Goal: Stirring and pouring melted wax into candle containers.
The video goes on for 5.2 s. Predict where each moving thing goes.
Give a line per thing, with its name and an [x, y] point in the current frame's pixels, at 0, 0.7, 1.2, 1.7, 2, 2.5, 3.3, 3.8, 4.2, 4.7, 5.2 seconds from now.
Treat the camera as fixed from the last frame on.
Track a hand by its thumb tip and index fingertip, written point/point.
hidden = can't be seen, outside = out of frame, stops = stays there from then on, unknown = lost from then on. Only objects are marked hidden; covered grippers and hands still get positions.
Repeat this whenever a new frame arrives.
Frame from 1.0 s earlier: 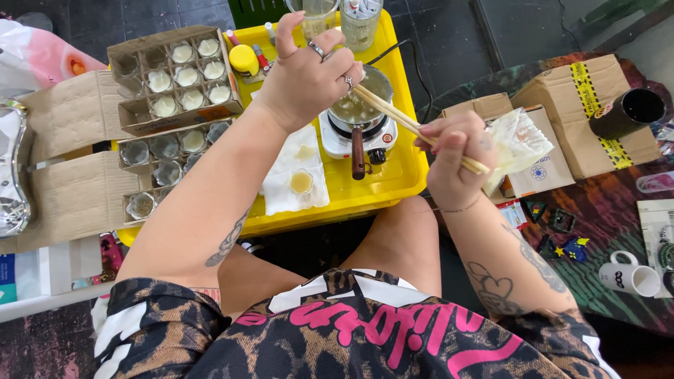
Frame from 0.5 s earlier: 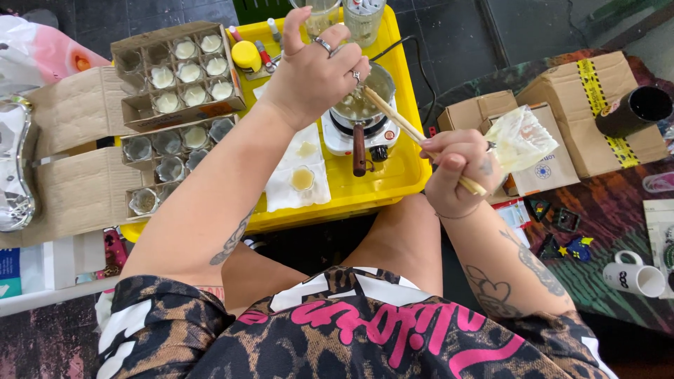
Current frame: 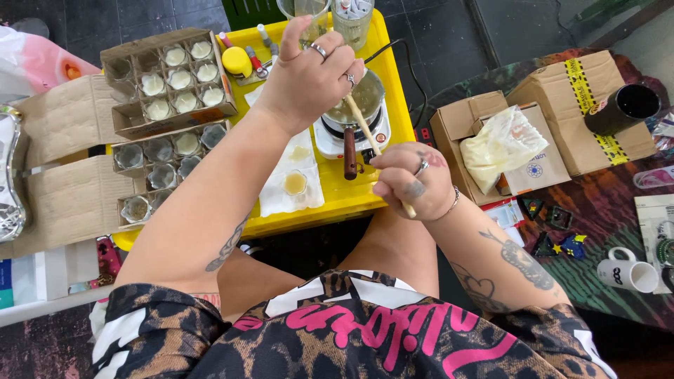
pair of wooden chopsticks: [376, 149] [410, 125] [414, 129] [401, 135] [396, 137] [378, 137] [394, 142] [404, 139] [398, 143] [419, 124] [419, 136]
left hand: [343, 65]/[345, 73] [331, 73]/[347, 59] [328, 83]/[343, 64] [334, 81]/[339, 67] [338, 81]/[339, 68] [335, 89]/[338, 71] [335, 95]/[341, 69] [335, 85]/[343, 69] [327, 83]/[341, 72] [338, 73]/[350, 75] [329, 73]/[344, 76]
right hand: [371, 181]/[382, 177] [440, 147]/[428, 145] [450, 157]/[438, 154] [434, 146]/[420, 154] [412, 145]/[409, 153] [369, 171]/[381, 164] [407, 162]/[410, 164] [419, 164]/[422, 161] [420, 174]/[419, 171] [450, 122]/[429, 126] [462, 147]/[443, 146]

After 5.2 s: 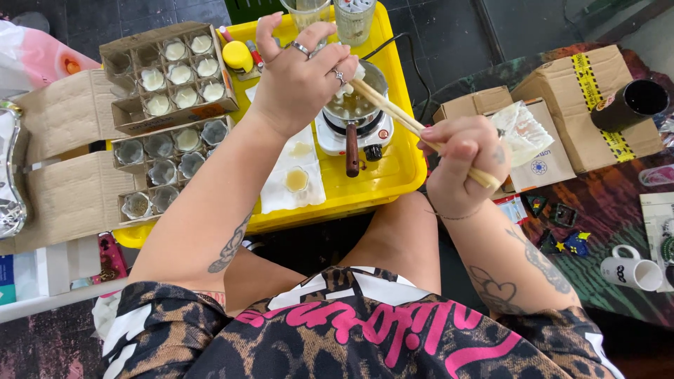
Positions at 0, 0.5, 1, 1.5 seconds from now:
pair of wooden chopsticks: [421, 132] [393, 149] [428, 129] [432, 129]
left hand: [329, 68]/[344, 70] [323, 71]/[333, 63] [326, 61]/[334, 71] [330, 67]/[336, 75]
right hand: [465, 143]/[446, 142] [416, 188]/[416, 182] [498, 137]/[468, 145] [492, 129]/[466, 139]

